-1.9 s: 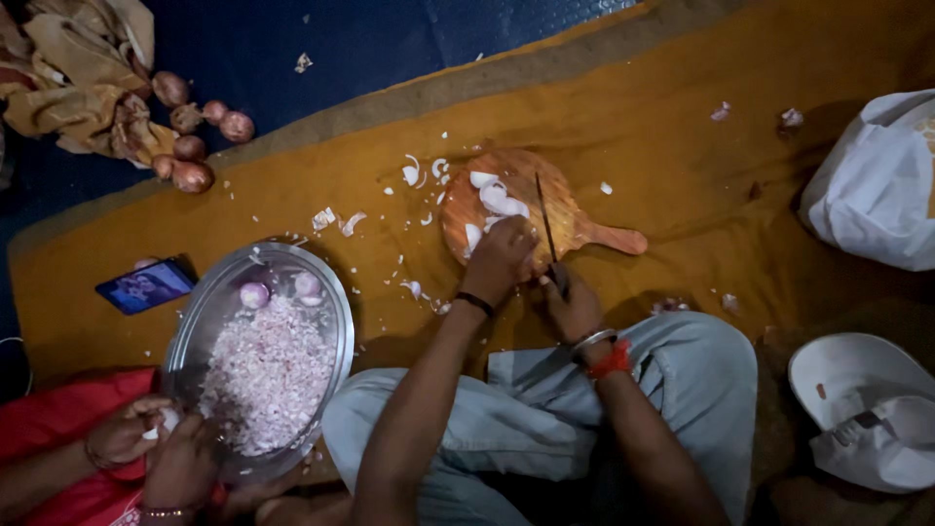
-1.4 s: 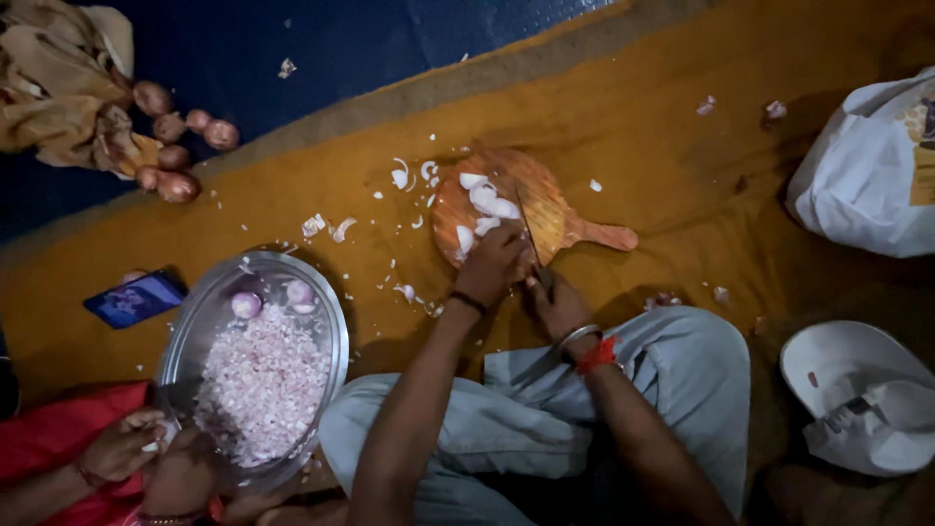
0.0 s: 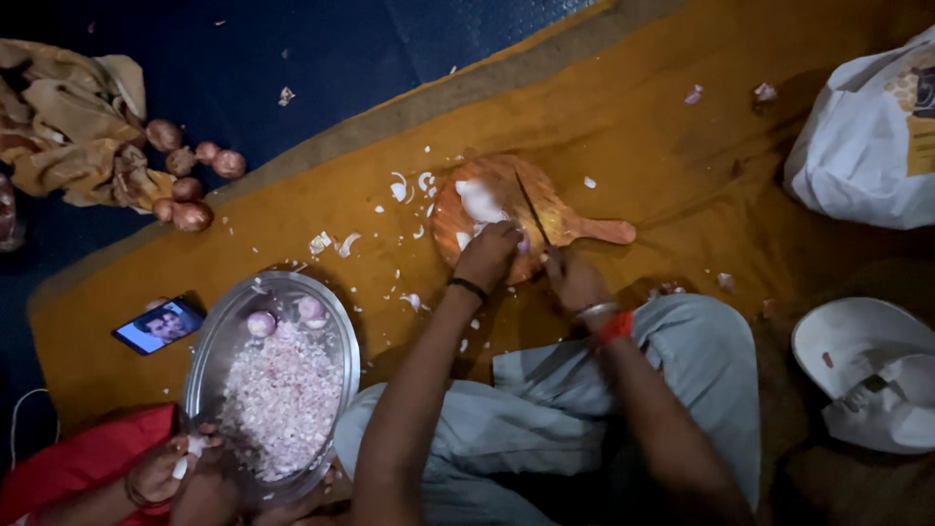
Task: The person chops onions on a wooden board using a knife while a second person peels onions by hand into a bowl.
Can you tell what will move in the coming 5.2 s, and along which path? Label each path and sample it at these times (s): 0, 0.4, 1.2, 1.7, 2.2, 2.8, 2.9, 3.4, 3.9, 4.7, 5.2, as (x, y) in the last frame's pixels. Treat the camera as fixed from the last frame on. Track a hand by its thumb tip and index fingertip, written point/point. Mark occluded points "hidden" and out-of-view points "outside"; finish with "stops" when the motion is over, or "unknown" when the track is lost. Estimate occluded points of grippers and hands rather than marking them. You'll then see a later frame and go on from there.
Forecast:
kitchen knife with dark handle: (541, 228) (526, 242) (519, 241) (520, 239) (520, 242) (520, 241) (519, 245) (516, 245) (522, 239) (546, 231) (546, 231)
left hand: (513, 248)/(521, 240) (515, 245)/(518, 238) (509, 241)/(514, 235) (508, 237)/(514, 233) (507, 237)/(511, 235) (505, 246)/(517, 235) (505, 246)/(519, 233) (500, 245)/(505, 238) (506, 238)/(509, 231) (511, 243)/(534, 217) (515, 233)/(536, 220)
right hand: (543, 261)/(549, 267) (531, 267)/(535, 266) (528, 266)/(530, 267) (530, 276)/(530, 268) (526, 275)/(537, 276) (525, 276)/(526, 272) (526, 272)/(525, 261) (523, 289)/(529, 288) (526, 267)/(528, 265) (552, 265)/(555, 267) (553, 266)/(556, 265)

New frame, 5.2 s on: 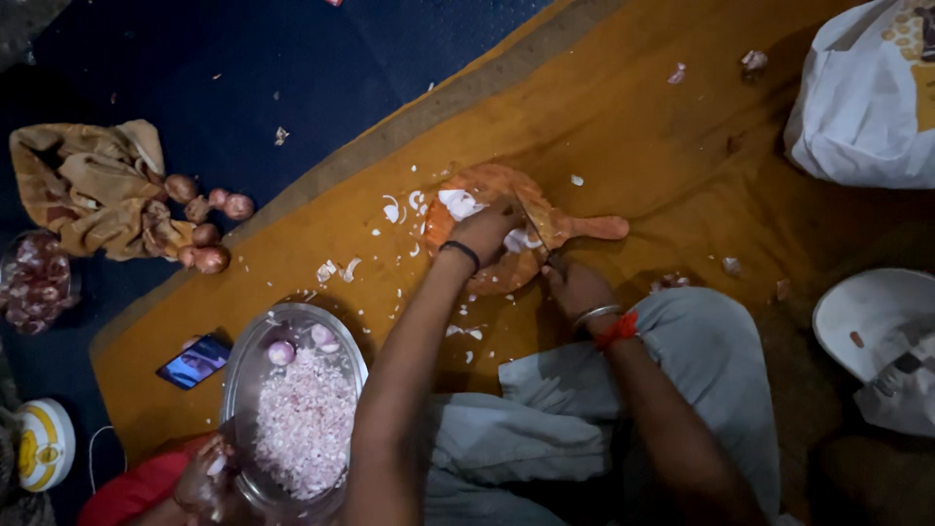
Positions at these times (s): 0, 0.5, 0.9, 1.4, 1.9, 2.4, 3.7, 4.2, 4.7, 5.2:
kitchen knife with dark handle: (538, 234) (534, 235) (506, 269) (505, 254) (507, 256) (502, 255) (502, 259) (498, 251) (496, 254) (500, 260)
peeled onion chunk: (517, 240) (515, 241) (468, 271) (493, 262) stops
left hand: (504, 239)/(524, 224) (506, 246)/(519, 226) (470, 277)/(463, 262) (490, 272)/(487, 257) stops
right hand: (547, 269)/(553, 266) (543, 270)/(549, 267) (513, 291)/(519, 286) (516, 290)/(525, 283) (516, 290)/(526, 285) (513, 286)/(528, 292) (519, 294)/(525, 288) (513, 288)/(523, 285) (508, 289)/(516, 289) (516, 294)/(525, 292)

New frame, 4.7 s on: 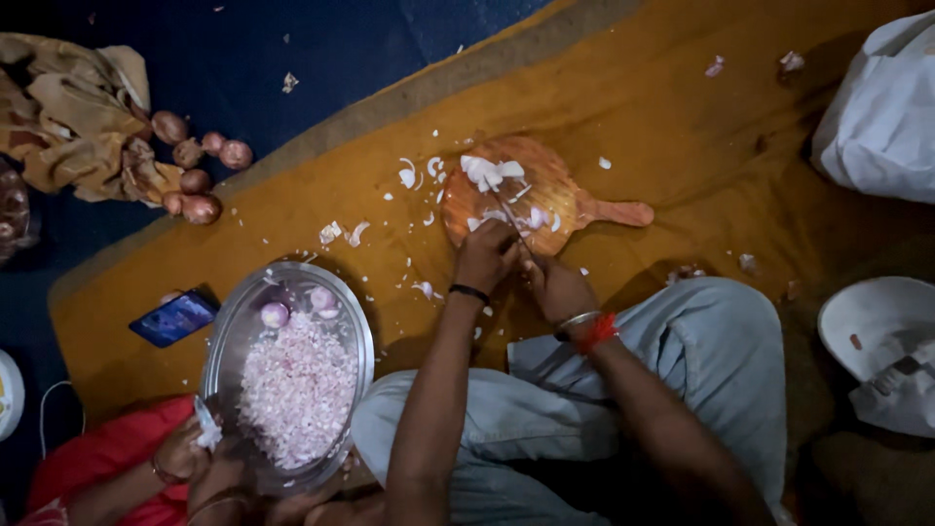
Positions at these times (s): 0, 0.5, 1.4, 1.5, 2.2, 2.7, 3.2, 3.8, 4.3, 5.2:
peeled onion chunk: (508, 231) (510, 232) (510, 230) (510, 227) (505, 225) (503, 226) (503, 231) (493, 236) stops
left hand: (514, 244)/(513, 234) (514, 241)/(512, 232) (512, 244)/(515, 235) (512, 245)/(513, 236) (513, 248)/(512, 240) (510, 244)/(507, 241) (511, 243)/(508, 240) (484, 240)/(482, 231) (484, 250)/(482, 226) (487, 245)/(489, 240)
right hand: (527, 264)/(532, 265) (534, 270)/(540, 269) (530, 267)/(540, 270) (532, 271)/(548, 280) (530, 275)/(542, 280) (523, 262)/(525, 259) (522, 267)/(533, 269) (528, 266)/(536, 276) (534, 274)/(550, 281) (520, 273)/(541, 283)

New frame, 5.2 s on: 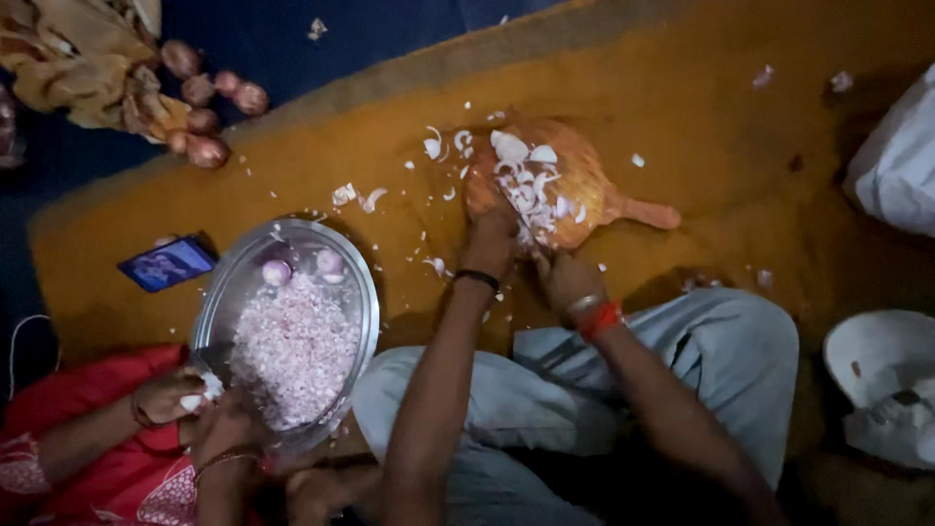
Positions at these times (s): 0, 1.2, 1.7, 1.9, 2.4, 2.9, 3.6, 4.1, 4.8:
kitchen knife with dark handle: (523, 224) (521, 233) (517, 233) (515, 232) (521, 228) (519, 228) (566, 221) (584, 208) (530, 233)
pale peeled onion wedge: (510, 148) (510, 148) (510, 148) (510, 148) (510, 148) (510, 148) (510, 148) (513, 161) (513, 233)
left hand: (511, 233)/(513, 229) (508, 234)/(512, 227) (509, 233)/(513, 223) (508, 237)/(511, 225) (510, 238)/(518, 222) (517, 234)/(518, 229) (507, 202)/(508, 193) (510, 178)/(522, 162) (513, 253)/(510, 222)
right hand: (541, 266)/(558, 279) (530, 267)/(538, 271) (528, 272)/(536, 282) (525, 266)/(533, 273) (526, 257)/(536, 273) (529, 271)/(530, 273) (575, 254)/(584, 260) (597, 252)/(603, 258) (545, 274)/(564, 289)

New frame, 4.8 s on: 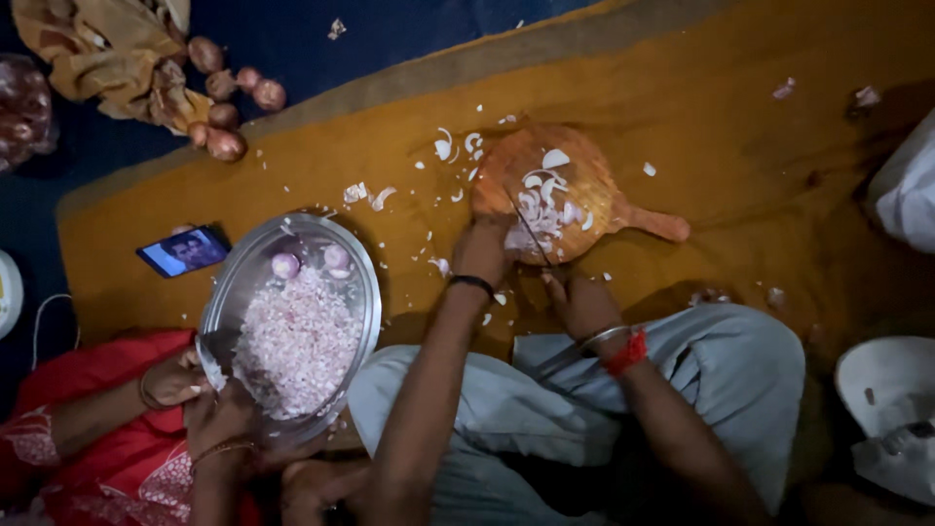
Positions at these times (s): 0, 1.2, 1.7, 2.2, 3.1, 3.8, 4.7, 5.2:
left hand: (513, 254)/(512, 223) (514, 255)/(513, 252) (522, 253)/(515, 251) (520, 257)/(520, 254) (524, 253)/(520, 247) (518, 244)/(517, 224) (517, 249)/(516, 249) (516, 245)/(518, 241)
right hand: (544, 277)/(563, 293) (534, 280)/(544, 282) (536, 271)/(547, 272) (533, 283)/(545, 286) (529, 278)/(536, 280) (541, 265)/(557, 275) (532, 274)/(540, 278) (539, 285)/(557, 303)

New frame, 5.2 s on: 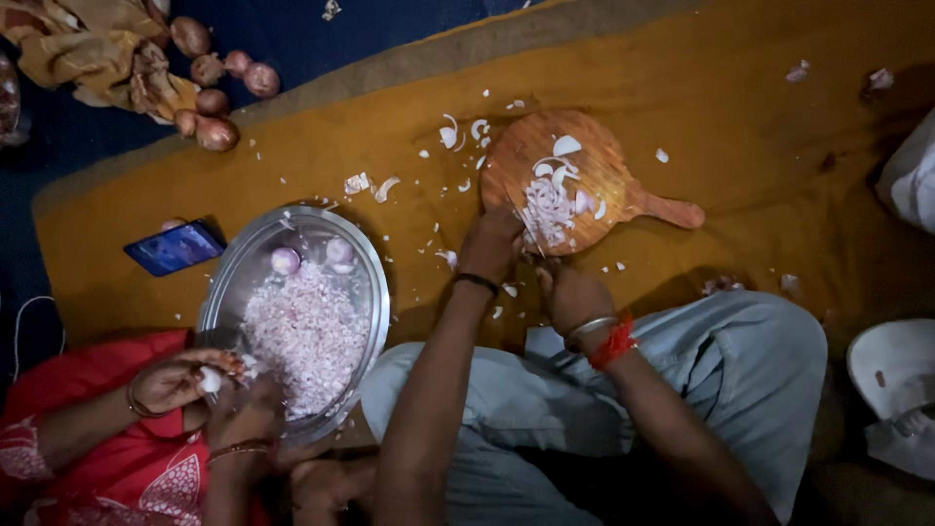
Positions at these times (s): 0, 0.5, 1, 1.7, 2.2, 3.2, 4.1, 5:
right hand: (540, 275)/(558, 293) (533, 269)/(546, 281) (539, 262)/(542, 263) (532, 273)/(545, 284) (531, 262)/(542, 269) (533, 266)/(542, 275) (530, 265)/(537, 266) (530, 274)/(549, 290)

